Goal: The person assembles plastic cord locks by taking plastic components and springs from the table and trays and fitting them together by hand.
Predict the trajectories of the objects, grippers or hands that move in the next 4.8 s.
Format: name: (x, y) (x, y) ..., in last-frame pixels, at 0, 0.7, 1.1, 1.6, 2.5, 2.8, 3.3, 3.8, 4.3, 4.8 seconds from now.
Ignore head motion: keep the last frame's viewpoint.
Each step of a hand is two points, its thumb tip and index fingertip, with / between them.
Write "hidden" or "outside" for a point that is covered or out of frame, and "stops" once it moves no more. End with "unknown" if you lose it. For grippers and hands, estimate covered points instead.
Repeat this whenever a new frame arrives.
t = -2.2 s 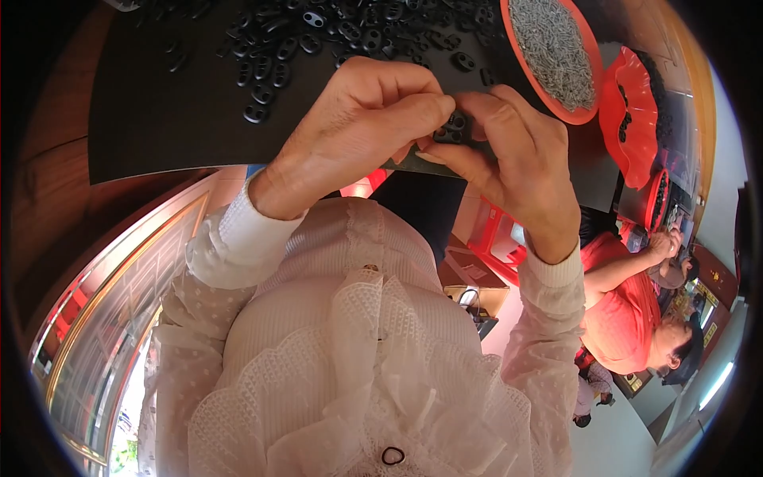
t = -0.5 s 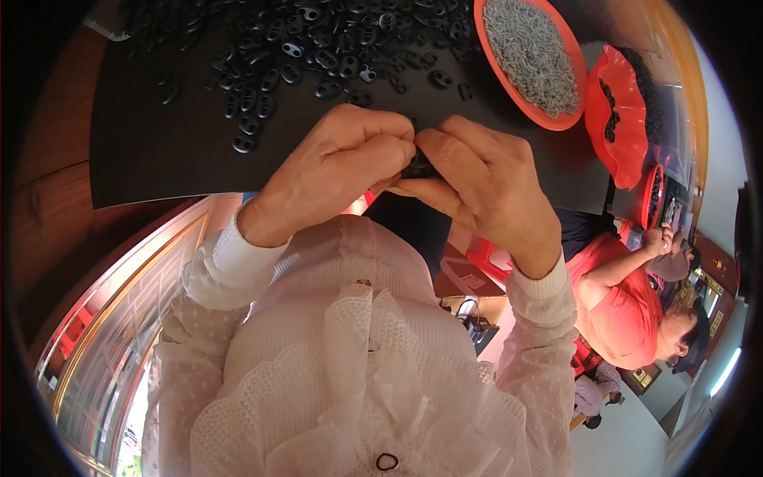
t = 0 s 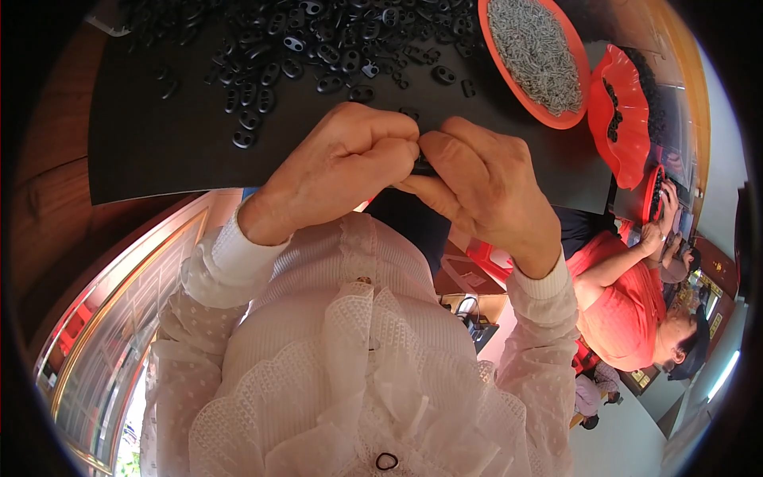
left hand: (401, 153)/(373, 167) (406, 156)/(392, 175) (404, 153)/(393, 172) (407, 146)/(396, 168) (410, 143)/(390, 166) (408, 148)/(390, 169) (408, 150)/(390, 169) (407, 154)/(389, 176) stops
right hand: (397, 186)/(435, 159) (406, 202)/(439, 165) (395, 188)/(435, 162) (422, 170)/(424, 182) (422, 177)/(419, 186) (419, 182)/(418, 188) (410, 182)/(420, 188) (399, 196)/(426, 156) (394, 196)/(421, 153) (392, 200)/(428, 153)

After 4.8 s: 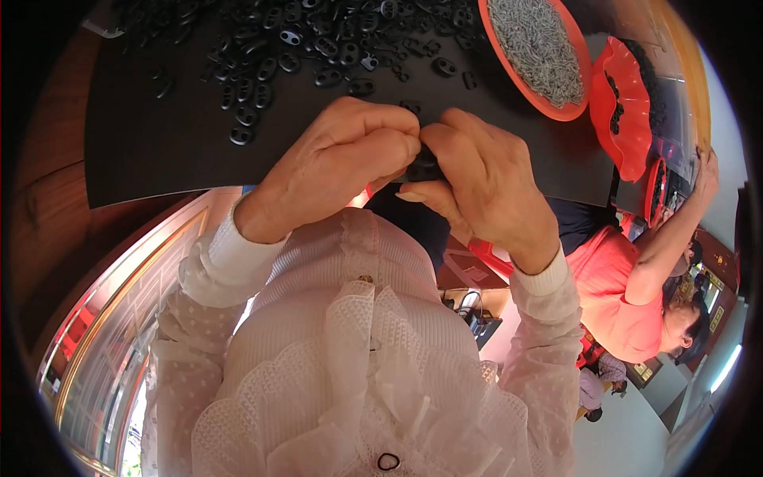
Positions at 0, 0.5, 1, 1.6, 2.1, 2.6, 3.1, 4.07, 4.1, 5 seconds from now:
left hand: (408, 145)/(386, 171) (402, 153)/(381, 170) (398, 154)/(380, 166) (410, 149)/(379, 164) (405, 147)/(402, 160) (406, 133)/(369, 167) (414, 155)/(375, 177) (416, 162)/(377, 174) (416, 162)/(377, 174) (418, 148)/(382, 172)
right hand: (396, 195)/(432, 145) (386, 193)/(424, 156) (385, 189)/(433, 161) (395, 171)/(436, 154) (402, 173)/(429, 158) (639, 134)/(635, 129) (555, 89)/(551, 74) (442, 56)/(444, 48) (444, 56)/(444, 48) (447, 63)/(449, 54)

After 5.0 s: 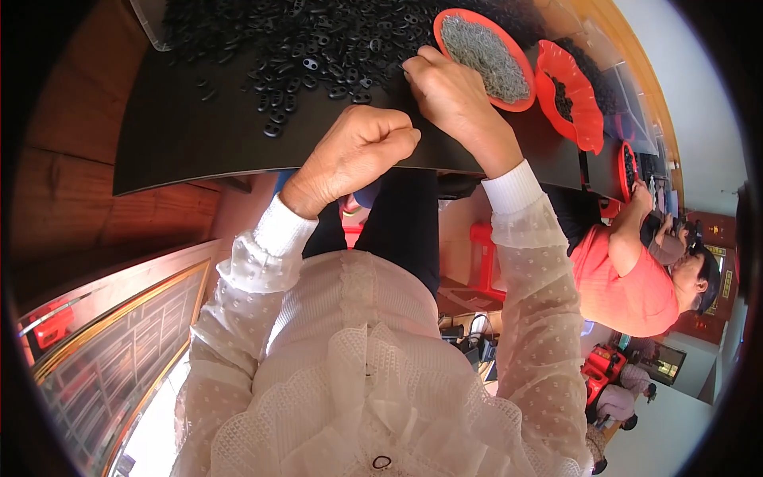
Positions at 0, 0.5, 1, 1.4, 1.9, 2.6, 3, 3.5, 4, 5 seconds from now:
small black cord lock insert: hidden (417, 85) (412, 105) (414, 115) (416, 126) (402, 105) (401, 108) (401, 111) (397, 113) (410, 135)
left hand: (410, 135)/(385, 156) (414, 115)/(408, 134) (409, 95)/(405, 128) (414, 104)/(400, 132) (411, 115)/(399, 140) (400, 116)/(403, 127) (407, 125)/(404, 131) (397, 127)/(391, 138) (397, 130)/(399, 133) (399, 136)/(388, 142)
right hand: (421, 84)/(422, 77) (429, 93)/(426, 93) (422, 118)/(424, 110) (420, 126)/(418, 128) (422, 121)/(424, 130) (410, 105)/(422, 107) (411, 111)/(426, 113) (410, 115)/(420, 116) (409, 114)/(420, 113) (482, 56)/(485, 55)

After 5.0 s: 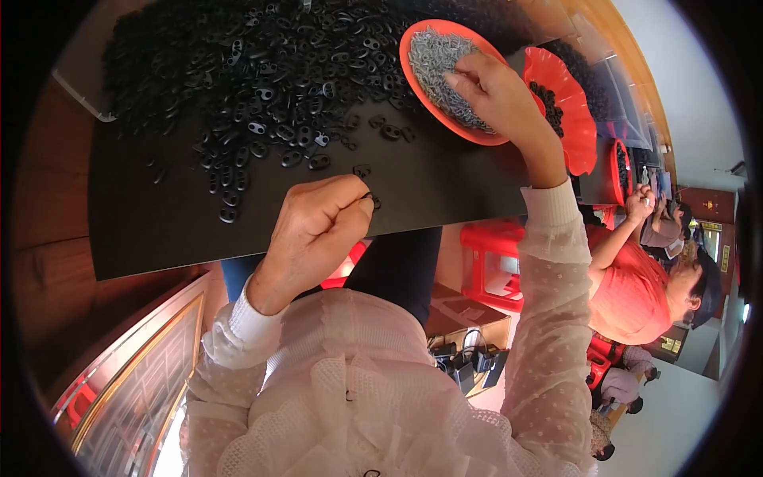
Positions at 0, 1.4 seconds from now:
small black cord lock insert: (373, 202) (357, 190)
left hand: (361, 204)/(350, 214) (346, 190)/(356, 200)
right hand: (458, 76)/(462, 74) (373, 170)/(389, 168)

